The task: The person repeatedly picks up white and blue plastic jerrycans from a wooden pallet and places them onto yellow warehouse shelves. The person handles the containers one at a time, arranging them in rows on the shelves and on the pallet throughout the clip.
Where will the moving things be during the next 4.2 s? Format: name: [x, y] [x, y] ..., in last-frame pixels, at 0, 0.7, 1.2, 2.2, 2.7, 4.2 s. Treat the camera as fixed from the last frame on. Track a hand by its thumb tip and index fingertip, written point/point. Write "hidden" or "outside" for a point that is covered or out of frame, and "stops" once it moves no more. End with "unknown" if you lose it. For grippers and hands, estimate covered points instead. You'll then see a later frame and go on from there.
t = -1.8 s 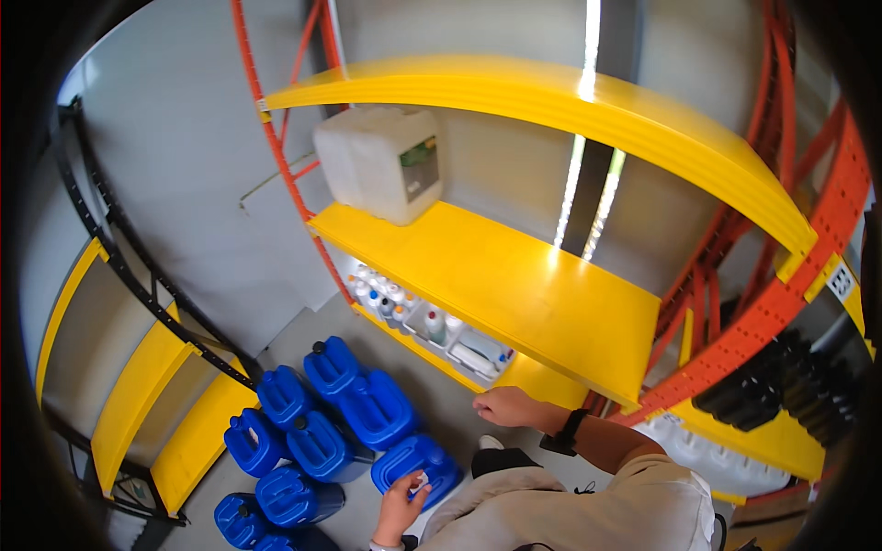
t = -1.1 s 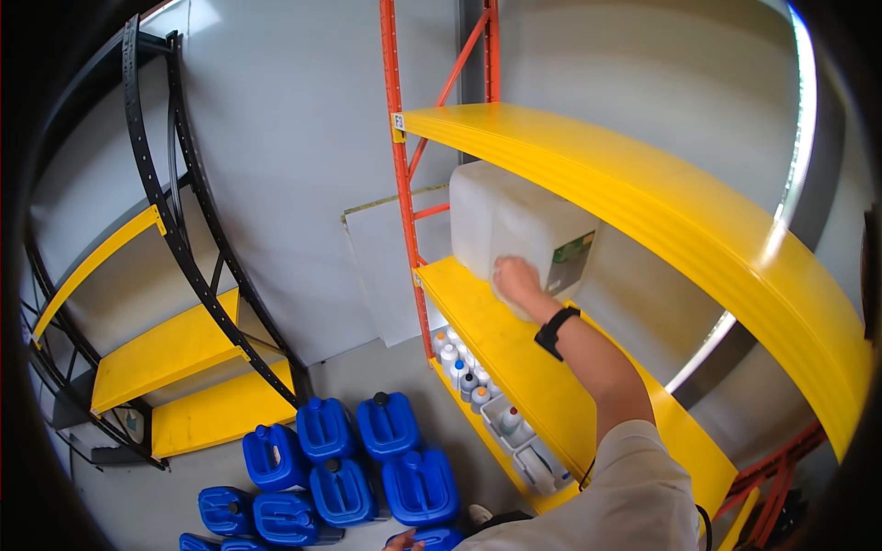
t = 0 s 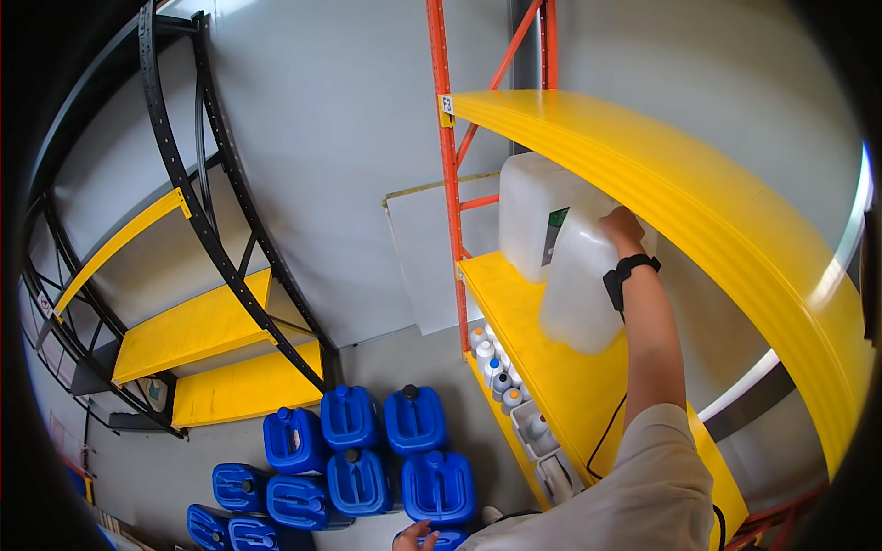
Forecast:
white jerrycan with green label: [586, 275] [531, 414] outside hidden hidden hidden
left hand: [432, 535]/[429, 527] outside outside unknown
right hand: [608, 216]/[618, 209] [579, 405]/[583, 384] outside unknown

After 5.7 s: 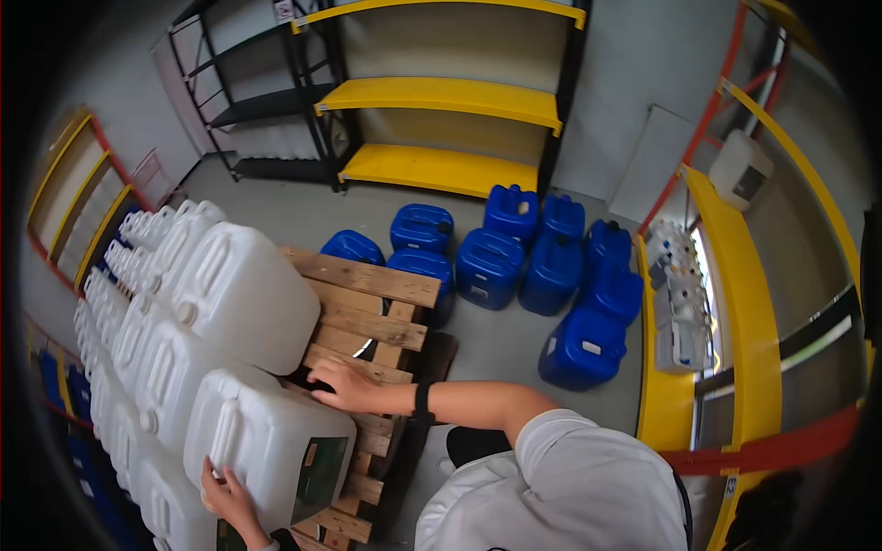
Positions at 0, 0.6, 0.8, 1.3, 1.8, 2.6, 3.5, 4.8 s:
left hand: [225, 469]/[206, 457] [230, 455]/[219, 443] [404, 445]/[402, 440] [632, 449]/[630, 448] [689, 386]/[686, 386] [673, 291]/[668, 288] [681, 241]/[675, 243] [744, 172]/[745, 161]
right hand: [317, 395]/[314, 382] [553, 418]/[549, 411] [594, 436]/[591, 428] [676, 459]/[677, 454] [704, 410]/[704, 406] [727, 235]/[726, 232] [747, 153]/[753, 152] [754, 177]/[754, 174]

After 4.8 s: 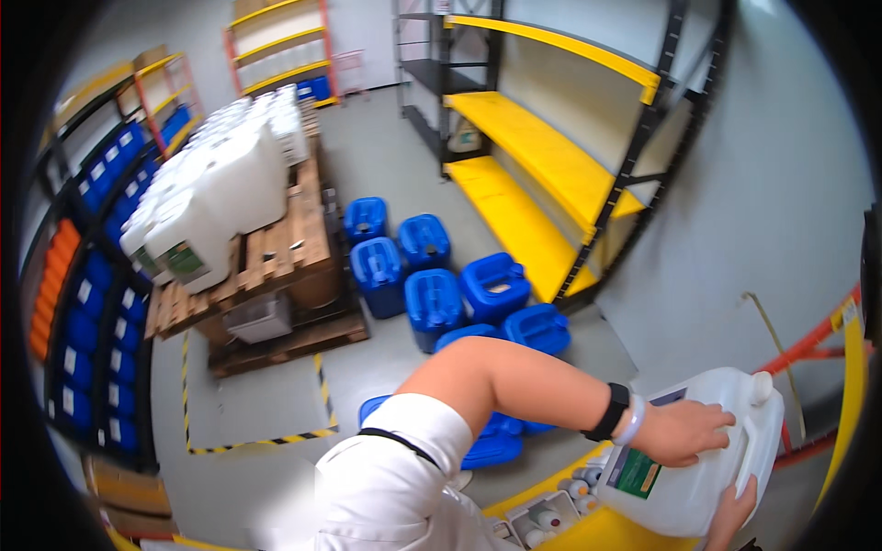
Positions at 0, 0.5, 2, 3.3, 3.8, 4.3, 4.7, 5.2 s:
white jerrycan with green label: [692, 452] [483, 403] [242, 230] [254, 217] [240, 209] stops
left hand: [691, 460]/[717, 443] [440, 415]/[469, 391] [197, 245]/[198, 233] [182, 242]/[173, 225] [183, 247]/[186, 246] [207, 276]/[211, 274] [213, 314]/[218, 311] [238, 382]/[246, 381]
right hand: [737, 485]/[746, 478] [510, 442]/[514, 422] [232, 212]/[231, 204] [239, 182]/[234, 177] [232, 199]/[234, 188] [299, 392]/[307, 394] [293, 445]/[300, 447] [292, 509]/[297, 512]

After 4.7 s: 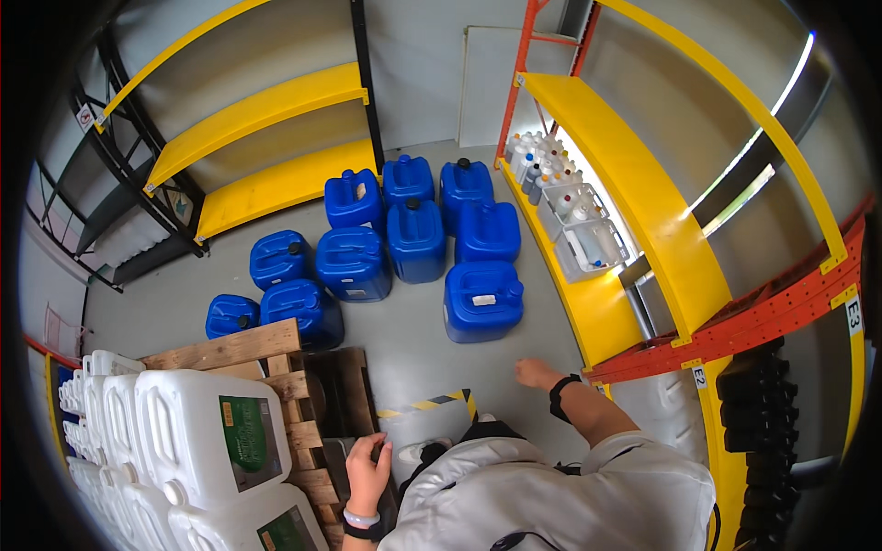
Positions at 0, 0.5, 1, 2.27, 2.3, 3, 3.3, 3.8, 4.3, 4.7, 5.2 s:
blue jerrycan with torn label: [482, 299] [482, 299] [482, 299] [489, 308] [489, 307] [561, 210] [631, 170] [694, 201] [704, 209] [709, 210] [711, 210]
left hand: [389, 446]/[383, 438] [484, 392]/[478, 385] [475, 331]/[469, 327] [481, 316]/[478, 314] [482, 315]/[480, 313] [546, 217]/[545, 206] [618, 170]/[621, 158] [694, 188]/[690, 179] [728, 186]/[725, 177] [734, 185]/[728, 177] [706, 147]/[696, 162]
right hand: [519, 374]/[518, 371] [585, 378]/[586, 377] [589, 425]/[589, 423] [487, 307]/[488, 311] [488, 306]/[489, 311] [553, 202]/[553, 199] [631, 149]/[629, 156] [714, 171]/[714, 172] [744, 173]/[740, 170] [748, 182]/[758, 175] [726, 202]/[744, 198]

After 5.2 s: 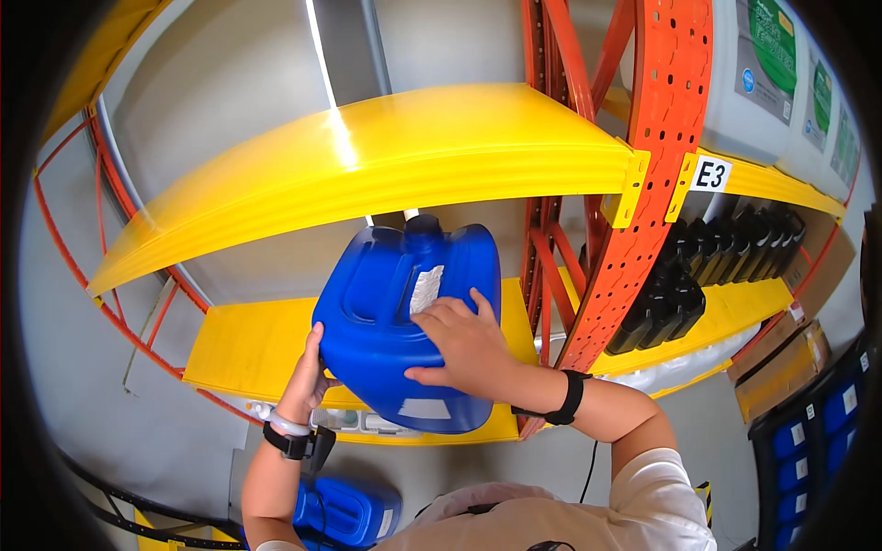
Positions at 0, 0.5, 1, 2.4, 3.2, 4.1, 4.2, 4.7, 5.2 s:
blue jerrycan with torn label: [409, 325] [455, 288] [473, 281] [497, 262] stops
blue jerrycan with handwritten label: [350, 512] [350, 512] [350, 512] [350, 512] [339, 510] [271, 515] [258, 515] [208, 423] [306, 354]
left hand: [318, 323]/[336, 326] [393, 242]/[392, 253] [421, 218]/[407, 235] outside [353, 524]/[356, 525] [272, 527]/[275, 528] [262, 526]/[266, 527] [190, 437]/[198, 446] [272, 349]/[280, 315]
right hand: [415, 373]/[420, 317] [463, 270]/[479, 233] [486, 242]/[501, 209] [379, 474]/[373, 464] [366, 529]/[364, 521] [282, 539]/[293, 527] [273, 538]/[285, 526] [208, 449]/[227, 440] [282, 332]/[305, 328]

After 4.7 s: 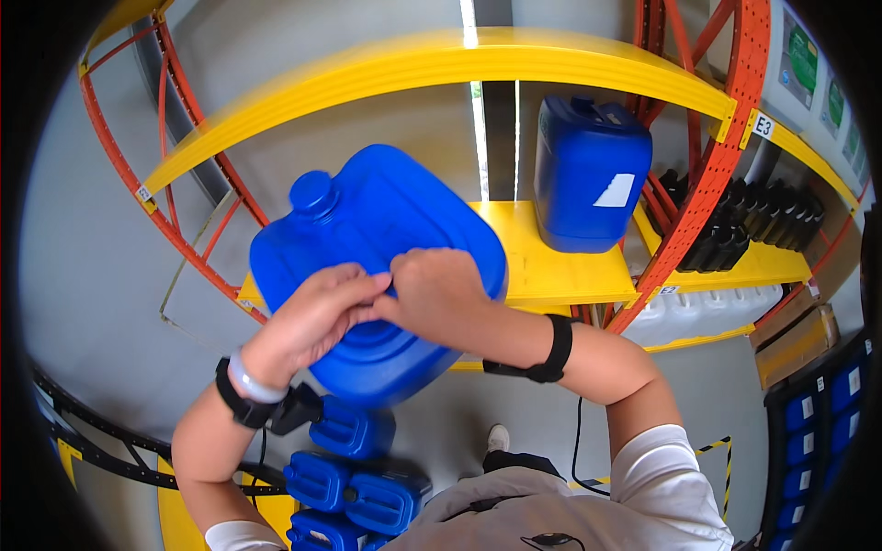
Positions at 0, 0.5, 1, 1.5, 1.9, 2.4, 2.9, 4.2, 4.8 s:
blue jerrycan with handwritten label: [378, 273] [464, 231] [467, 222] [478, 204] [484, 203] [487, 202] [490, 196] [500, 176] [500, 176]
left hand: [383, 272]/[386, 288] [474, 190]/[463, 170] [468, 210]/[449, 170] [468, 170]/[454, 143] [472, 155]/[460, 131] [471, 149]/[460, 117] [471, 146]/[462, 117] [414, 467]/[410, 468] [389, 533]/[391, 535]
right hand: [381, 302]/[408, 289] [462, 187]/[481, 189] [464, 158]/[479, 159] [466, 131]/[482, 134] [467, 108]/[472, 91] [508, 97]/[515, 79] [578, 145]/[598, 118] [477, 360]/[475, 350] [406, 508]/[404, 504]

